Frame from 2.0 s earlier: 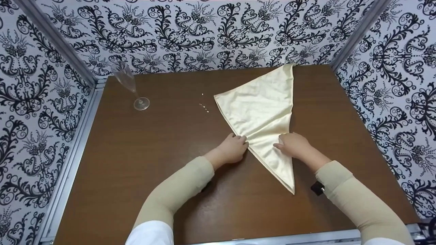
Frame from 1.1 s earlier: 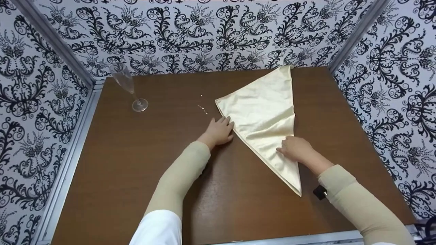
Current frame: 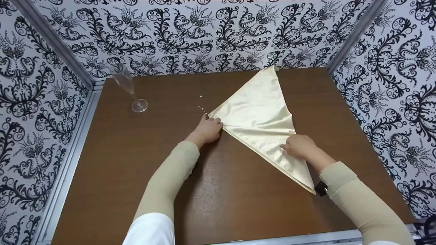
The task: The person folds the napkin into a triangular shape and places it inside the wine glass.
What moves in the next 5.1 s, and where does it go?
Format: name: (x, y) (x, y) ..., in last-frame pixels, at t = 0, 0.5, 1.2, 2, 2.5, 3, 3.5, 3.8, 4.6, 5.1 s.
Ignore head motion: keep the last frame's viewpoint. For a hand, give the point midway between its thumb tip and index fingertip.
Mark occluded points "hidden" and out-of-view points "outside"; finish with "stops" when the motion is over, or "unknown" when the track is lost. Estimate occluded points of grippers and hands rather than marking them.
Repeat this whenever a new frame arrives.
cream satin napkin: (262, 120) (257, 119) (249, 119) (240, 121) (236, 120) (232, 115) (231, 114) stops
left hand: (221, 130) (219, 139) (210, 144) (206, 151) (205, 155) (208, 155) (213, 155) (217, 155) (222, 154) (221, 154)
right hand: (287, 151) (283, 143) (274, 141) (267, 139) (265, 142) (260, 137) (261, 137) (262, 137) (260, 131) (261, 133)

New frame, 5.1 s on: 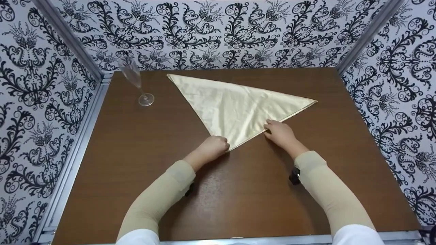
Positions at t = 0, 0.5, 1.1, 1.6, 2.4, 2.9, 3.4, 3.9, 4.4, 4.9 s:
left hand: (225, 151) (225, 152) (225, 152) (224, 151) (232, 155) (235, 156) (234, 157) stops
right hand: (265, 132) (266, 133) (245, 149) (244, 151) (250, 146) (252, 151) (252, 152) (253, 154) (244, 161) (244, 162)

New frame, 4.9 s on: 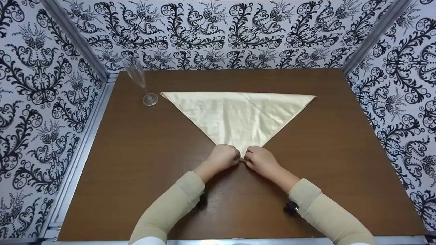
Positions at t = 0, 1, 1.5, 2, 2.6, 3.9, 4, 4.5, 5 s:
left hand: (238, 160) (235, 156) (234, 152) (235, 150) (235, 154) (238, 153) (239, 154) (238, 155) (235, 151)
right hand: (246, 162) (247, 155) (247, 153) (246, 152) (244, 154) (247, 153) stops

